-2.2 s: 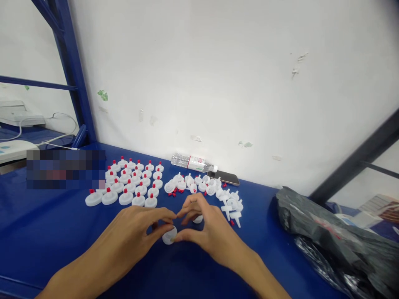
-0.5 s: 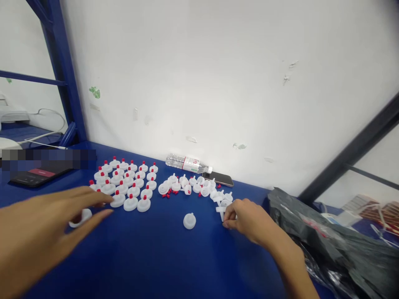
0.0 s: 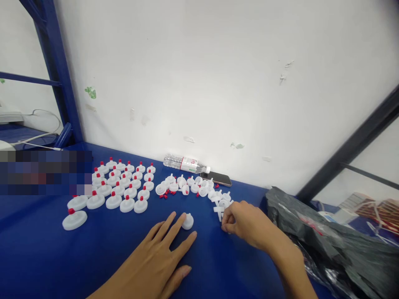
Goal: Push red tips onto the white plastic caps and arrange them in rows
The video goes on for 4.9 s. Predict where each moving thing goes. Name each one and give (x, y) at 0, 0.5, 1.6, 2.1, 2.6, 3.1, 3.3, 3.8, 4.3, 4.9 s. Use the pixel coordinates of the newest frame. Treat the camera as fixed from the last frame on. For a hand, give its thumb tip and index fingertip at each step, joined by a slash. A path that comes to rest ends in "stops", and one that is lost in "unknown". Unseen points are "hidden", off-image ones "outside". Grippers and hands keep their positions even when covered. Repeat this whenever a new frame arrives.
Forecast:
white plastic cap: (188, 222) (190, 225) (165, 239) (138, 231) (111, 223) (108, 222) (106, 222) (101, 220) stops
white plastic cap: hidden hidden (188, 188) (188, 188) (176, 187) (150, 228) (148, 230) (154, 231) stops
small red tip: (223, 228) (189, 208) hidden hidden (116, 216) stops
small red tip: hidden hidden hidden hidden hidden hidden (188, 213) (172, 214) (156, 215) (160, 217)
left hand: (186, 266)/(198, 234) (186, 267)/(197, 242) (160, 230)/(166, 237) unknown
right hand: (231, 228)/(225, 233) (192, 209)/(185, 210) (168, 240)/(162, 233) (183, 195)/(184, 182) (182, 188)/(180, 185) (152, 239)/(166, 218) (176, 197)/(184, 208) (182, 203)/(188, 216) (157, 212)/(158, 230) (151, 217)/(159, 222)

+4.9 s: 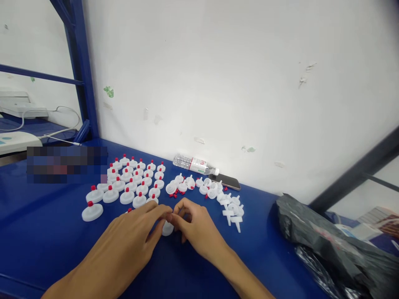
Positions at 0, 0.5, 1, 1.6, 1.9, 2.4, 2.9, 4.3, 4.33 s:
white plastic cap: (166, 228) (167, 231) (149, 222) (129, 211) stops
white plastic cap: hidden (190, 182) (190, 182) (193, 191) (170, 218) (158, 220) (164, 226) (155, 229) (155, 229)
small red tip: hidden hidden hidden hidden hidden (170, 201) (168, 216) (158, 221) (159, 221)
left hand: (160, 220)/(168, 216) (164, 221)/(166, 227) unknown
right hand: (163, 215)/(170, 220) (165, 219)/(168, 228) (194, 191)/(190, 178) (190, 194)/(196, 190) (168, 227)/(177, 204) (172, 204)/(169, 200) (171, 214)/(167, 214) (157, 225)/(153, 216) (157, 225)/(155, 213)

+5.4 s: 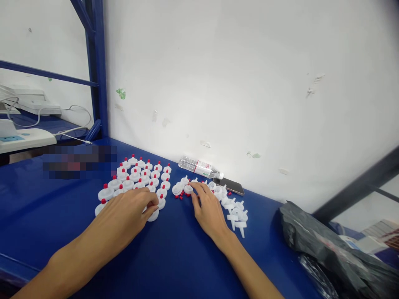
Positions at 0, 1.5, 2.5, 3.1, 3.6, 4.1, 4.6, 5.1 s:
white plastic cap: (188, 189) (184, 214) hidden (155, 216) (151, 215) stops
white plastic cap: (178, 189) (178, 189) (178, 189) (177, 189) (180, 187) (172, 234) (182, 236) (175, 210)
small red tip: hidden (191, 201) hidden hidden (153, 208) stops
left hand: (154, 204)/(152, 214) (173, 233)/(187, 219) (167, 215)/(181, 211) (151, 206)/(158, 212) (166, 199)/(168, 187) (164, 229)/(169, 238) (177, 226)/(179, 234) (178, 215)/(186, 209)
right hand: (194, 193)/(187, 184) (192, 200)/(190, 203) (175, 216)/(171, 203) (174, 191)/(179, 186) (178, 193)/(181, 187) (185, 197)/(182, 195) (186, 198)/(183, 200) (185, 201)/(187, 197)

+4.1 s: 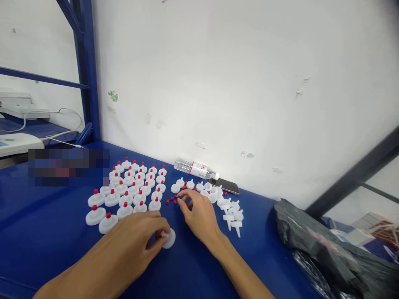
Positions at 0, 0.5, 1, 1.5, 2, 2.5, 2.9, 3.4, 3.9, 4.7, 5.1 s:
white plastic cap: (168, 238) (177, 239) (170, 213) (167, 213) (173, 217) (160, 225) (156, 227) stops
white plastic cap: (176, 189) (176, 189) (176, 189) (176, 189) (176, 189) (176, 189) (175, 188) (167, 196) (157, 204) stops
small red tip: (176, 197) (180, 200) (181, 200) (177, 208) (179, 206) (163, 217) (158, 219) stops
left hand: (159, 233)/(164, 242) (173, 230)/(174, 237) (173, 218)/(181, 211) (171, 213)/(176, 205) (179, 218)/(175, 211) (148, 188)/(149, 185) (149, 191)/(151, 189) (164, 204)/(164, 186) (162, 203)/(163, 195) stops
right hand: (180, 199)/(177, 197) (182, 201)/(179, 203) (179, 204)/(181, 200) (173, 212)/(174, 207) (174, 208)/(177, 207) (155, 219)/(159, 221) (176, 191)/(174, 190) (170, 190)/(171, 195) (185, 195)/(179, 188) (188, 200)/(179, 198) (179, 190)/(178, 186)

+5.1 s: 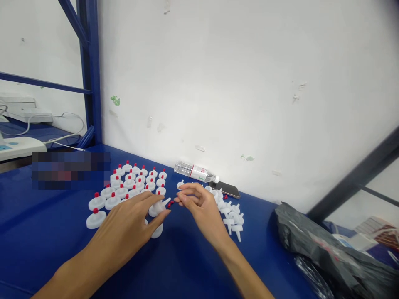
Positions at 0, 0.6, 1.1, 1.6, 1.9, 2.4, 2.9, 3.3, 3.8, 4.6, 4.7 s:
white plastic cap: (156, 230) (156, 230) (156, 230) (156, 230) (148, 239) stops
white plastic cap: (158, 208) (162, 210) (163, 209) (165, 220) (158, 223) stops
white plastic cap: (181, 185) (181, 185) (181, 185) (181, 185) (181, 185) (180, 184) (161, 196) (159, 202) (162, 202) (171, 214) (171, 215)
small red tip: (158, 222) (158, 222) (158, 222) (158, 222) (151, 231) hidden hidden hidden hidden hidden hidden
small red tip: (178, 194) (172, 197) (174, 200) (167, 213) (161, 214) (159, 214) hidden hidden hidden hidden hidden
small red tip: hidden hidden hidden hidden hidden hidden (178, 177) (179, 178) (178, 185) (176, 205) (176, 205)
left hand: (164, 208)/(162, 200) (170, 211)/(169, 203) (173, 211)/(168, 198) (159, 195)/(164, 190) (157, 196)/(162, 195) (157, 195)/(164, 193) (161, 201)/(162, 191) (157, 206)/(159, 198) (158, 205)/(160, 196) (169, 217)/(172, 217) (169, 216)/(172, 216)
right hand: (179, 193)/(179, 190) (171, 199)/(170, 194) (168, 202)/(170, 197) (164, 217)/(160, 212) (165, 217)/(159, 205) (180, 181)/(179, 184) (185, 178)/(181, 186) (179, 181)/(180, 177) unknown

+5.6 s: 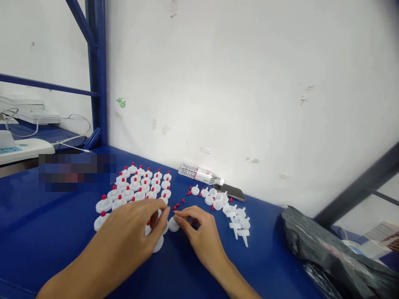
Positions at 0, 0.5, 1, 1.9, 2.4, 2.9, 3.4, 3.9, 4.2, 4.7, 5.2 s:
white plastic cap: (174, 224) (162, 224) (163, 222) (163, 222) (163, 222) (163, 222) (163, 222) (163, 222) (163, 222) (163, 222) hidden
white plastic cap: (195, 190) (195, 190) (195, 191) (161, 210) (163, 215) (165, 218) (167, 218) (176, 210) (181, 216) (169, 225) (169, 225)
small red tip: (176, 215) (164, 217) (164, 214) (164, 214) (164, 214) (164, 214) (164, 214) (164, 214) (164, 214) hidden hidden
small red tip: hidden hidden (183, 200) (183, 200) (184, 201) (180, 204) (180, 205) (185, 202) (182, 209) (172, 218) (172, 218)
left hand: (167, 213)/(165, 223) (153, 240)/(159, 237) (155, 237)/(162, 236) (163, 211)/(164, 206) (166, 216)/(168, 210) (170, 218)/(174, 211) (172, 217)/(175, 208) (179, 209)/(169, 188) (167, 195)/(169, 183) (167, 196)/(170, 187) (171, 197)/(171, 185)
right hand: (175, 216)/(171, 214) (172, 221)/(159, 211) (195, 194)/(192, 187) (185, 199)/(182, 198) (184, 203)/(183, 206) (179, 203)/(176, 204) (178, 204)/(175, 205) (180, 203)/(178, 196) (181, 211)/(174, 207) (184, 200)/(181, 198) (201, 186)/(198, 185)

